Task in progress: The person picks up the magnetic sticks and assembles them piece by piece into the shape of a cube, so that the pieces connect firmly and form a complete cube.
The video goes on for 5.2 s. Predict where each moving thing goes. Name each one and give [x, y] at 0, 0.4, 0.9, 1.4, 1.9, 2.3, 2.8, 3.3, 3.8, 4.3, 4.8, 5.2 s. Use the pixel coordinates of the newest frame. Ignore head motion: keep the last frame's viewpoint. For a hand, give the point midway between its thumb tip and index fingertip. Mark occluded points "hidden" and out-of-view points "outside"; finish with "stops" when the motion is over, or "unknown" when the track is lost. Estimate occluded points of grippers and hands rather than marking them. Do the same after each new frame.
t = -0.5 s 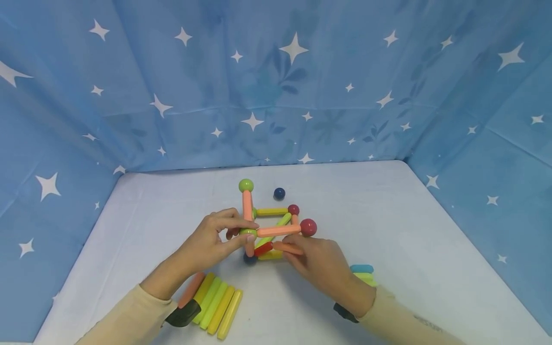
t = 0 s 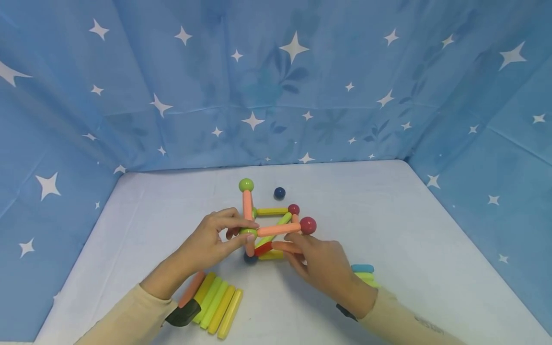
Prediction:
long orange magnetic stick: [288, 247] [288, 247] [286, 245] [286, 243] [286, 240] [286, 239] [285, 239] [285, 238] [285, 239] [281, 239] [279, 240] [267, 244]
left hand: [259, 234] [259, 234] [259, 235] [259, 235] [259, 235] [259, 234] [259, 234] [262, 235] [262, 234] [254, 233] [249, 232] [240, 216]
right hand: [288, 252] [296, 253] [301, 247] [306, 247] [305, 243] [305, 240] [308, 236] [308, 228] [305, 228] [301, 230] [298, 248] [299, 249]

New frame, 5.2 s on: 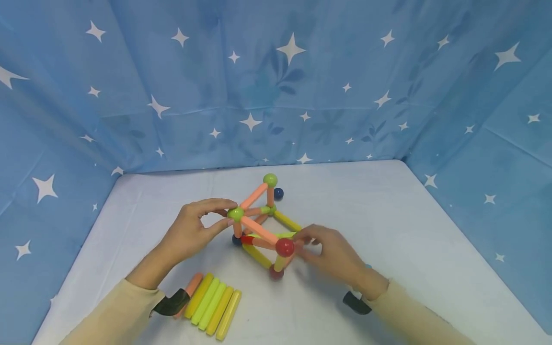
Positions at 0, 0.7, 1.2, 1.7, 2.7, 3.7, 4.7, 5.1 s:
long yellow magnetic stick: [229, 315] [229, 315] [229, 315] [232, 320] [281, 238] stops
dark blue magnetic ball: [278, 194] [278, 194] [278, 194] [278, 194] [278, 194] [278, 194] [278, 194] [299, 197]
left hand: [238, 217] [245, 195] [265, 246] [260, 247] [257, 246] [266, 244] stops
right hand: [297, 249] [306, 264] [283, 271] [248, 322] [293, 244] [305, 212] [293, 197] [311, 197]

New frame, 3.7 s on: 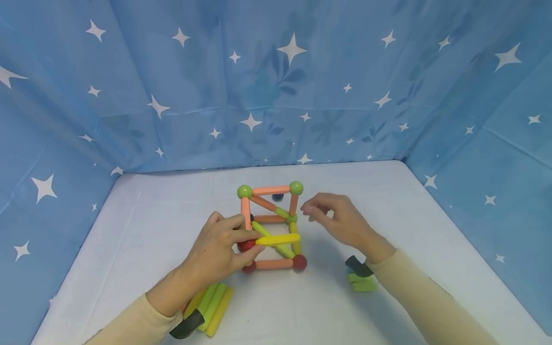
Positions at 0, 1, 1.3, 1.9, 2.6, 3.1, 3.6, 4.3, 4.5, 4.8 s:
dark blue magnetic ball: [278, 196] [278, 195] [299, 197] [313, 209] [312, 239] stops
right hand: [306, 212] [293, 197] [312, 198] [315, 213] [316, 242] [312, 238] [314, 240] [261, 312] [243, 320] [240, 323]

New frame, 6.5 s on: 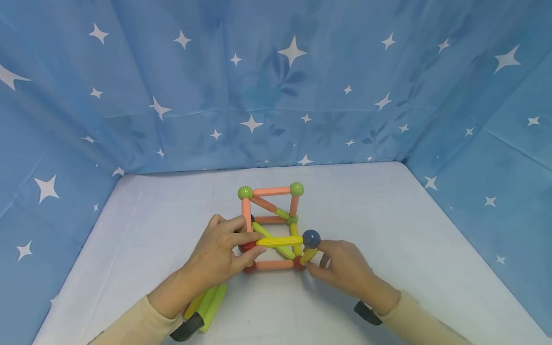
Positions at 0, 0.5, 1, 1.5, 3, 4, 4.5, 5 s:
short blue magnetic stick: [360, 270] [360, 270] [360, 270] [360, 270] [268, 269] [263, 258] stops
long lime green magnetic stick: [214, 308] [214, 308] [214, 308] [214, 308] [214, 308] [214, 308] [214, 308] [232, 327]
right hand: [310, 263] [307, 261] [311, 244] [339, 254] [277, 272] [273, 293] [239, 322] [235, 322]

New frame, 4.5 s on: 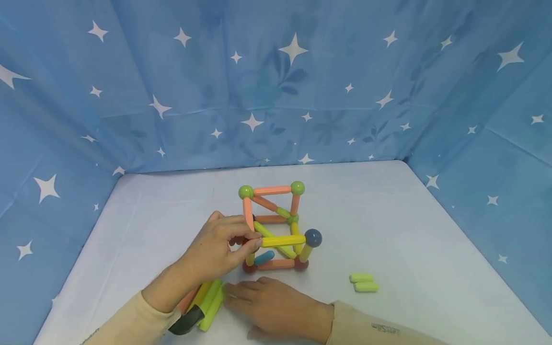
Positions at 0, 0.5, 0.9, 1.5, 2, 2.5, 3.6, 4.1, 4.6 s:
long lime green magnetic stick: [214, 307] [233, 327] [244, 332] [286, 266] [287, 257] [287, 255] [287, 253] stops
right hand: [240, 322] [236, 322] [255, 327] [288, 272] [293, 267] [297, 263] [307, 259] [299, 262] [295, 264]

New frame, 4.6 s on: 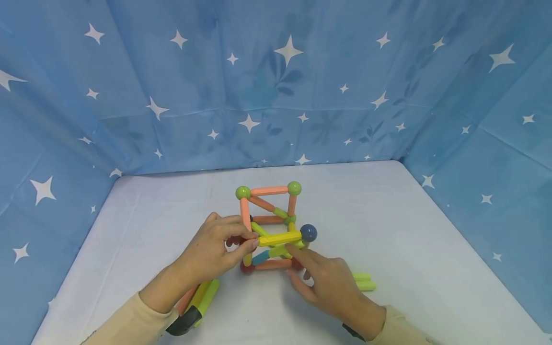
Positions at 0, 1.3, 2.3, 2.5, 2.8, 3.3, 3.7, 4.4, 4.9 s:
long orange magnetic stick: hidden hidden hidden hidden hidden hidden [243, 210] [261, 204] [260, 204]
long yellow magnetic stick: [279, 239] [279, 239] [279, 239] [270, 241] [262, 237] [257, 234] [246, 231] [243, 219] [242, 217]
dark blue magnetic ball: [308, 233] [310, 237] [309, 240] [301, 243] [292, 245] [287, 244] [268, 251] [243, 247] [243, 245]
long yellow magnetic stick: [301, 254] [301, 254] [302, 254] [294, 258] [286, 259] [282, 258] [266, 265] [244, 261] [243, 261]
short blue magnetic stick: [260, 258] [260, 258] [260, 258] [252, 255] [246, 251] [244, 247] [235, 240] hidden hidden
long lime green magnetic stick: [284, 249] [287, 252] [285, 251] [276, 251] [269, 249] [265, 247] [250, 246] hidden hidden
left hand: [260, 247] [260, 246] [257, 248] [249, 239] [239, 229] [235, 226] [228, 216] [241, 197] [250, 249]
right hand: [292, 264] [305, 246] [301, 260] [300, 269] [306, 253] [301, 215] [299, 232] [303, 262] [303, 265]

